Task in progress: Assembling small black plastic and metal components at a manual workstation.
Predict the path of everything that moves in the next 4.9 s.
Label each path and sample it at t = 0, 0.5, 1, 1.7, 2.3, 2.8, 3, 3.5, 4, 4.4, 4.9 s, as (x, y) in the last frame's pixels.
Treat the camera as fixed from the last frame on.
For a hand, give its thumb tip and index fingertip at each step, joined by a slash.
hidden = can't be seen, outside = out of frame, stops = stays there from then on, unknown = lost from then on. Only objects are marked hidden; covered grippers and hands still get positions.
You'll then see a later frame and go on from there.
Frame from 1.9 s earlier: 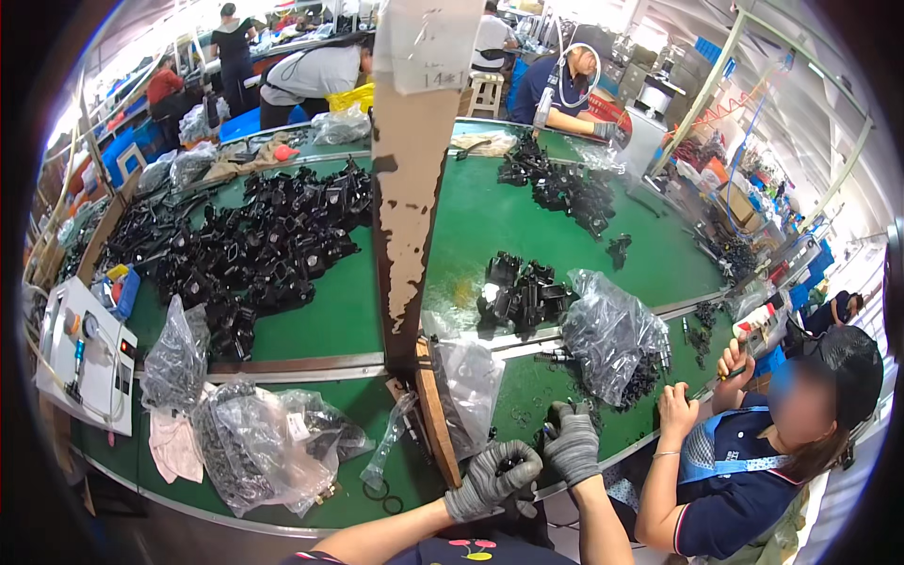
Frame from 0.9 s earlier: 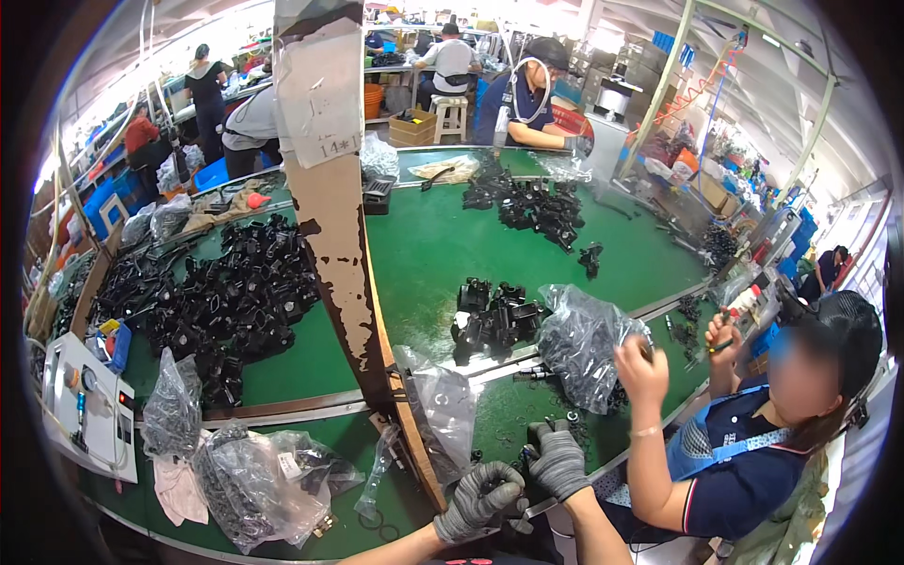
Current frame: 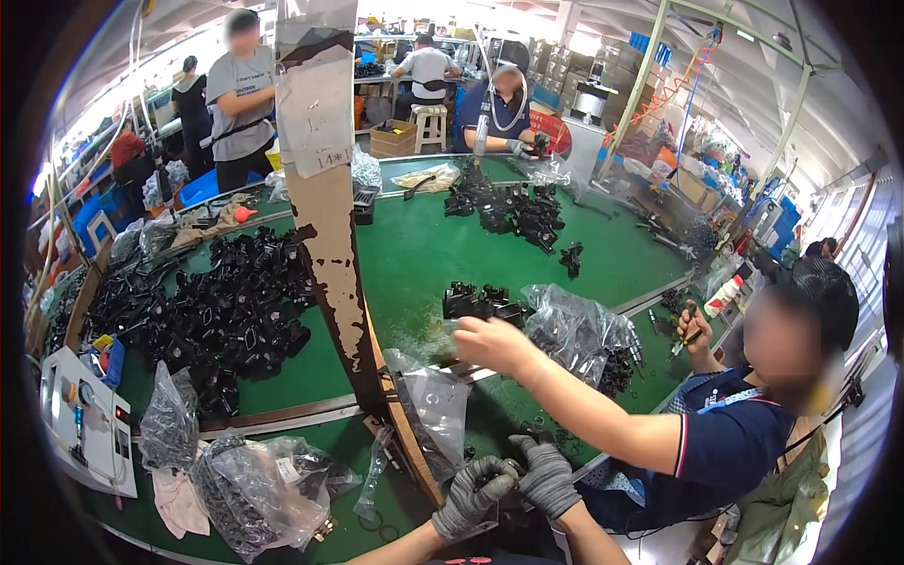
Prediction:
blue-handled pliers: (517, 463) (518, 461) (517, 462) (515, 463) (519, 458) (522, 454) (520, 456) (566, 427) (572, 422) (564, 433) (570, 438)

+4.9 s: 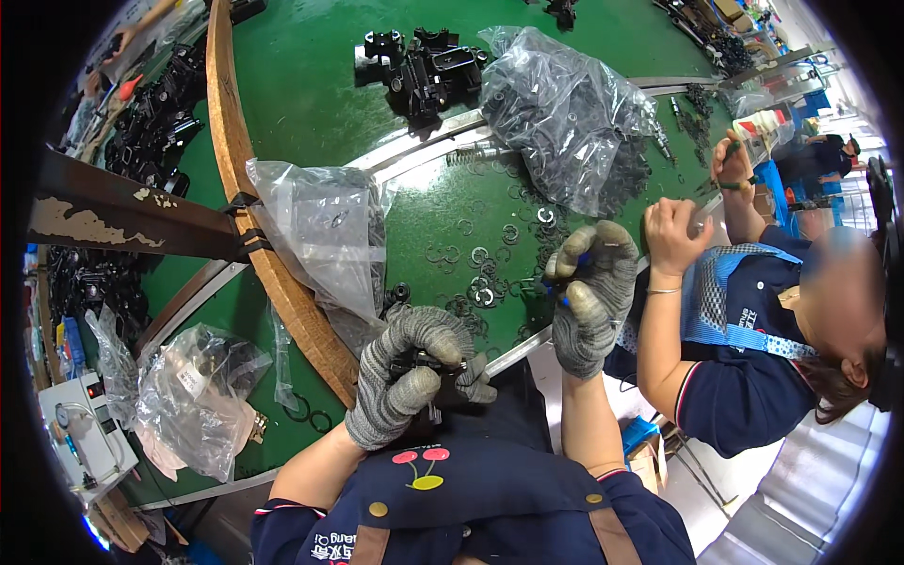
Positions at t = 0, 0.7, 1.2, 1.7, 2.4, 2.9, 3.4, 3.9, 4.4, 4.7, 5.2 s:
black metal cylinder housing: (428, 373) (431, 369) (439, 382) (449, 376) (436, 390) (440, 384) (423, 376) (425, 383) (427, 391) (430, 386) (441, 385)
blue-handled pliers: (557, 290) (550, 301) (550, 302) (543, 367) (471, 471) (476, 446) (445, 406) (462, 423) (434, 468) (436, 501) (473, 484)
left hand: (432, 377)/(456, 355) (436, 371)/(458, 354) (433, 361)/(454, 342) (434, 339)/(452, 325) (427, 368)/(446, 328) (431, 358)/(450, 322) (448, 377)/(451, 302) (431, 396)/(445, 296) (411, 357)/(449, 316) (454, 375)/(451, 324) (463, 371)/(459, 331)
right hand: (574, 291)/(605, 221) (573, 292)/(626, 267) (568, 292)/(620, 267) (657, 342)/(652, 223) (409, 444)/(379, 374) (414, 421)/(421, 349) (404, 376)/(405, 341) (409, 403)/(411, 364) (397, 486)/(396, 368) (411, 528)/(425, 430) (431, 466)/(450, 409)

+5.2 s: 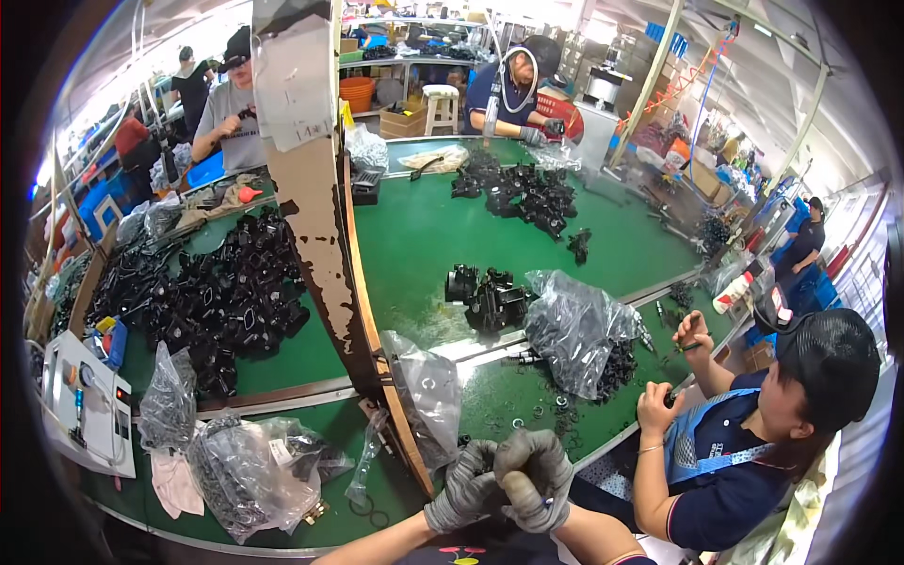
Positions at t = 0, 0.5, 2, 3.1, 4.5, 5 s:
black metal cylinder housing: (484, 314) (484, 314) (484, 314) (484, 314) (482, 470) (468, 493)
blue-handled pliers: (528, 492) (538, 471) (600, 401) (507, 467) (512, 448) (532, 350)
left hand: (509, 475)/(506, 456) (501, 466)/(506, 456) (471, 451)/(496, 448) (497, 476)/(497, 449) (494, 495)/(485, 417) (505, 519)/(494, 462)
right hand: (511, 473)/(519, 453) (528, 455)/(529, 431) (600, 395)/(608, 390) (521, 462)/(546, 426) (497, 449)/(491, 425) (531, 357)/(541, 350)

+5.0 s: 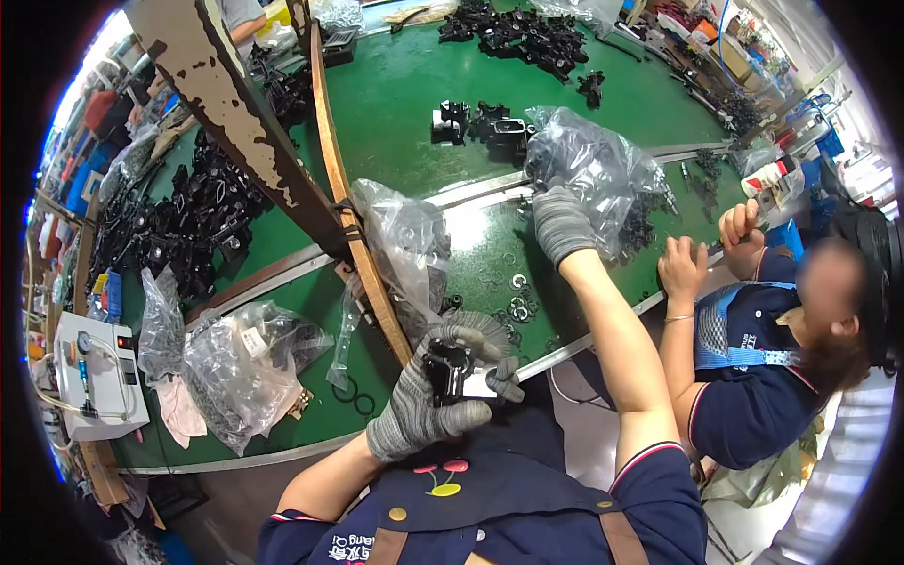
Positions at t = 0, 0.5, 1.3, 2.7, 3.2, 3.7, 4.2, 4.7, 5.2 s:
black metal cylinder housing: (455, 373) (463, 360) (479, 350) (481, 348) (478, 355) (485, 366) (483, 352) (481, 337) (469, 356)
blue-handled pliers: (540, 198) (543, 235) (596, 283) (567, 283) (527, 328) (527, 339) (488, 365) (485, 427) (611, 275)
left hand: (493, 414)/(483, 333) (498, 385)/(490, 328) (485, 335)/(495, 320) (486, 333)/(494, 329) (476, 327)/(493, 311) (489, 345)/(496, 320) (482, 340)/(489, 295) (477, 351)/(492, 320) (454, 330)/(484, 326)
right hand: (540, 205)/(551, 198) (530, 242)/(531, 230) (579, 295)/(625, 218) (581, 256)/(609, 232) (505, 307)/(512, 233) (487, 308)/(502, 280) (453, 344)/(454, 265) (431, 446)/(422, 395) (618, 264)/(622, 251)

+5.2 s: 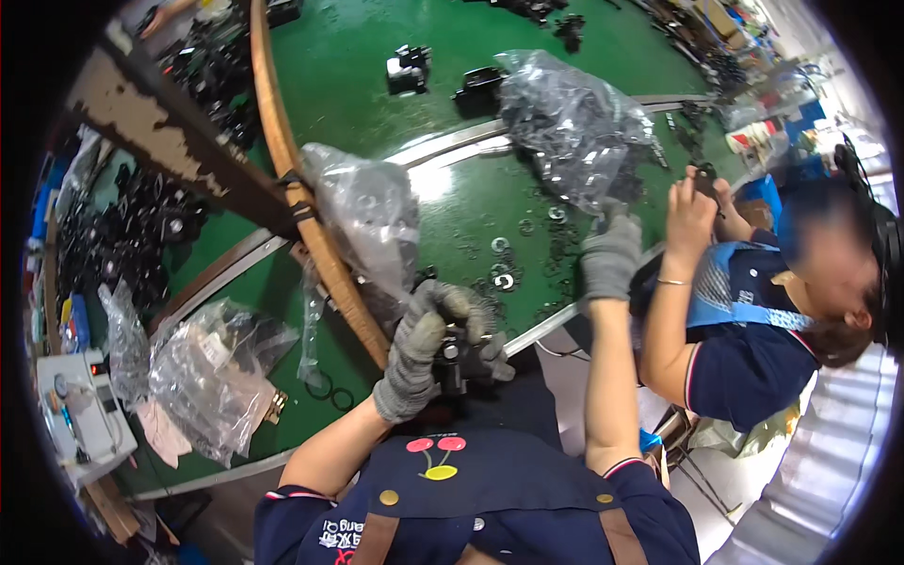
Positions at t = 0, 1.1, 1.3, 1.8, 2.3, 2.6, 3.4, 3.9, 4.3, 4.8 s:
black metal cylinder housing: (452, 357) (469, 352) (471, 353) (467, 341) (199, 349) (134, 232) hidden hidden hidden hidden
black metal cylinder housing: (408, 69) (408, 69) (408, 69) (408, 69) (406, 90) (421, 82) (445, 359) (456, 353) (456, 353) (448, 334)
blue-handled pliers: (596, 233) (555, 323) (517, 353) (574, 244) (388, 87) (401, 85) (491, 157) (570, 288) (550, 317) (533, 203)
metal piston with spring: (489, 150) (489, 150) (489, 150) (489, 150) hidden hidden (489, 153) (498, 280) hidden hidden
left hand: (431, 323)/(464, 310) (474, 348)/(475, 311) (475, 342)/(477, 308) (484, 349)/(474, 311) (189, 321)/(193, 294) (135, 210)/(128, 209) (425, 333)/(441, 291) (421, 314)/(463, 304) (470, 339)/(481, 324) (472, 322)/(476, 319)
right hand: (604, 221)/(608, 206) (503, 339)/(545, 251) (513, 360)/(587, 253) (524, 226)/(565, 144) (390, 93)/(402, 64) (405, 91)/(422, 66) (488, 151)/(489, 138) (506, 284)/(510, 264) (506, 358)/(548, 193) (544, 179)/(574, 142)

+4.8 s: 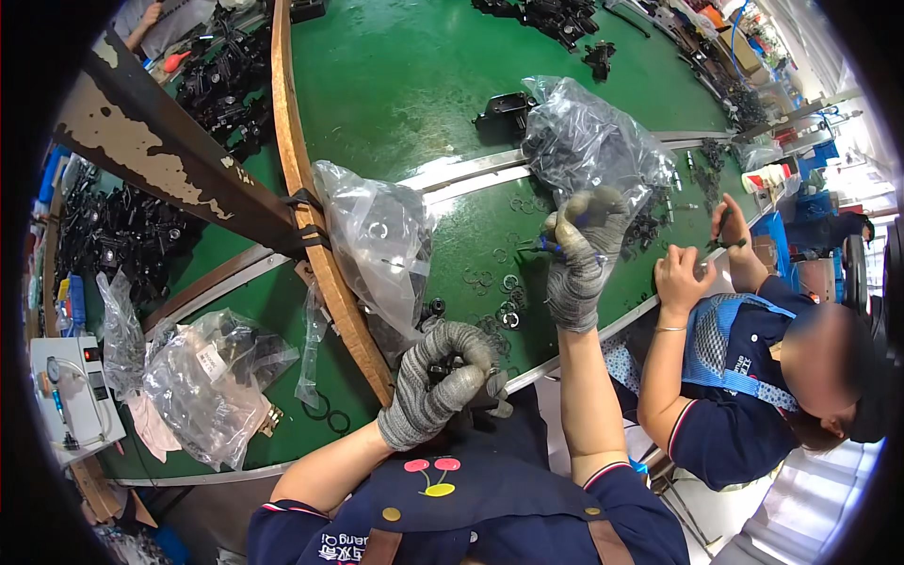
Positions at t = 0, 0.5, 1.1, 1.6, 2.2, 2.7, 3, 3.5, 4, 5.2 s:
black metal cylinder housing: (452, 376) (453, 368) (469, 390) (464, 397) stops
blue-handled pliers: (551, 247) (553, 239) (550, 244) (526, 455) (518, 439) (528, 424) (496, 388) (636, 258) (536, 397) (587, 394)
left hand: (478, 370)/(482, 363) (478, 373)/(487, 355) (468, 347)/(482, 345) (470, 368)/(479, 339) (475, 376)/(479, 340) (484, 384)/(473, 320) (483, 403)/(484, 348) (441, 360)/(469, 336) (445, 371)/(467, 336) (480, 395)/(466, 358)
right hand: (566, 224)/(601, 187) (565, 215)/(603, 183) (559, 206)/(598, 180) (508, 491)/(520, 304) (491, 434)/(525, 342) (464, 410)/(467, 308) (449, 391)/(438, 265) (630, 246)/(644, 245) (482, 389)/(489, 361) (550, 348)/(587, 303)

